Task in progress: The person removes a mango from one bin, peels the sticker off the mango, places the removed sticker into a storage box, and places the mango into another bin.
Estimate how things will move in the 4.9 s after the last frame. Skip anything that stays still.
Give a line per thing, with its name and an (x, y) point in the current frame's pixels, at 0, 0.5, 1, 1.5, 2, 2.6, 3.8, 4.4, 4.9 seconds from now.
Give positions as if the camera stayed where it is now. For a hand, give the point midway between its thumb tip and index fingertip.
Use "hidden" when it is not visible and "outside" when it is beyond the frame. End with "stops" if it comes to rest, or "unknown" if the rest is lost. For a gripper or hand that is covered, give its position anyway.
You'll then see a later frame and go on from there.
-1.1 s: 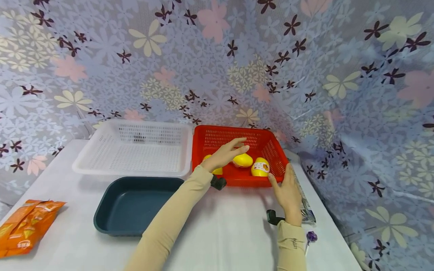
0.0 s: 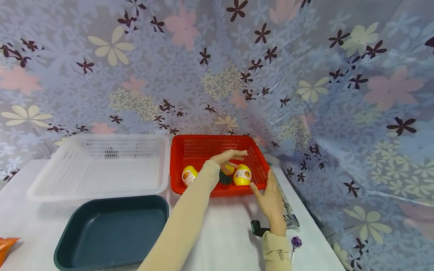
yellow mango: (242, 175) (242, 175) (245, 177) (245, 173) (241, 165) (240, 165) (197, 234) stops
white printed fruit sticker: (243, 174) (243, 174) (245, 175) (245, 168) (242, 159) (239, 163) (197, 235) (199, 234) (199, 232)
left hand: (252, 152) (253, 157) (256, 171) (254, 168) (252, 159) (250, 165) (210, 235) (208, 232) (205, 228)
right hand: (266, 175) (265, 176) (265, 175) (265, 176) (266, 175) (265, 174) (259, 180) (209, 224) (202, 231)

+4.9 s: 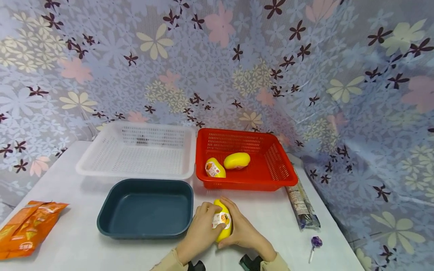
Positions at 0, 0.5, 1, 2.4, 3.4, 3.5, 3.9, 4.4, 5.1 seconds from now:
white printed fruit sticker: (222, 220) (224, 222) (224, 224) (180, 194) (179, 191) (181, 195) (178, 197) (174, 191) (180, 198)
left hand: (228, 217) (226, 213) (229, 214) (182, 186) (182, 188) (183, 188) (180, 189) (181, 188) (185, 190)

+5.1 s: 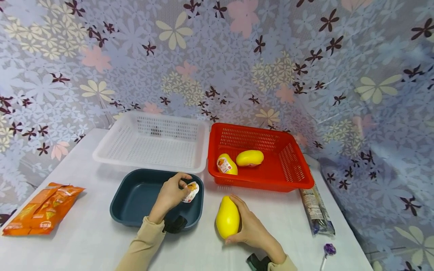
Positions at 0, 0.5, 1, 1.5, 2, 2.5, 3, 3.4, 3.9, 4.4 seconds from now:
yellow mango: (228, 218) (228, 218) (228, 218) (229, 219) (228, 220) (227, 219) (232, 216) (220, 181) (183, 146) (161, 147)
left hand: (197, 185) (201, 188) (201, 187) (205, 192) (171, 168) (118, 153) stops
right hand: (232, 215) (232, 215) (232, 215) (232, 216) (232, 216) (230, 216) (235, 211) (224, 179) (187, 143) (165, 143)

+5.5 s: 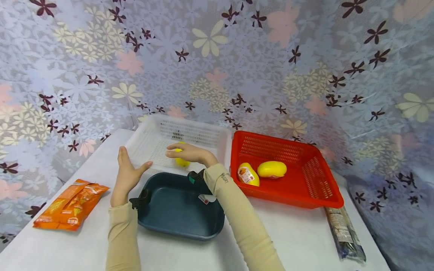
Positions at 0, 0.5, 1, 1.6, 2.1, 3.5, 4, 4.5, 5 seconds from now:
left hand: (142, 154) (143, 155) (144, 157) (152, 159) (208, 167) (285, 160) (283, 155) (292, 157) (289, 163)
right hand: (173, 151) (189, 151) (220, 164) (270, 187) (298, 185) (332, 191) stops

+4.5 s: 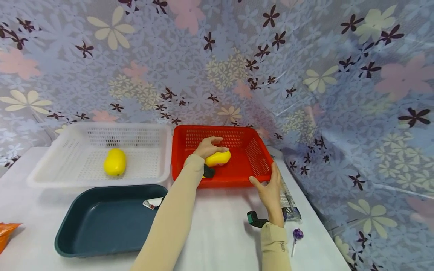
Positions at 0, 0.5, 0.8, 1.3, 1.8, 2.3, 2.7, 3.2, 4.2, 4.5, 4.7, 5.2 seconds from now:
yellow mango: (218, 157) (218, 157) (221, 157) (221, 158) (230, 152) (233, 155) (226, 171) (210, 212) (204, 216) (204, 214) (205, 213) (210, 210)
white printed fruit sticker: hidden hidden (221, 163) (225, 163) (235, 155) (238, 158) (231, 174) (213, 214) (207, 215) (207, 213) (207, 212) (212, 209)
left hand: (231, 144) (231, 149) (235, 154) (233, 156) (243, 147) (242, 150) (234, 166) (219, 204) (211, 206) (210, 206) (209, 206) (217, 202)
right hand: (267, 169) (266, 169) (266, 169) (266, 170) (265, 169) (266, 168) (267, 168) (266, 168) (224, 197) (214, 209) stops

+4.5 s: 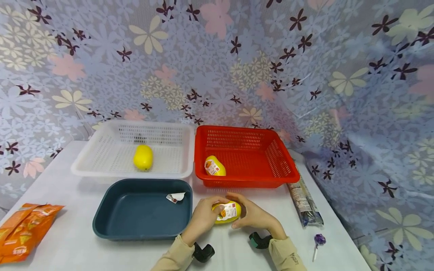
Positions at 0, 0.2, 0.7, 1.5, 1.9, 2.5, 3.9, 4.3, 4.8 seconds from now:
white printed fruit sticker: (227, 211) (227, 210) (232, 207) (232, 210) (183, 190) (158, 195) (155, 198) stops
left hand: (231, 204) (229, 204) (238, 200) (240, 200) (189, 179) (165, 185) (174, 194) (131, 171) (96, 159)

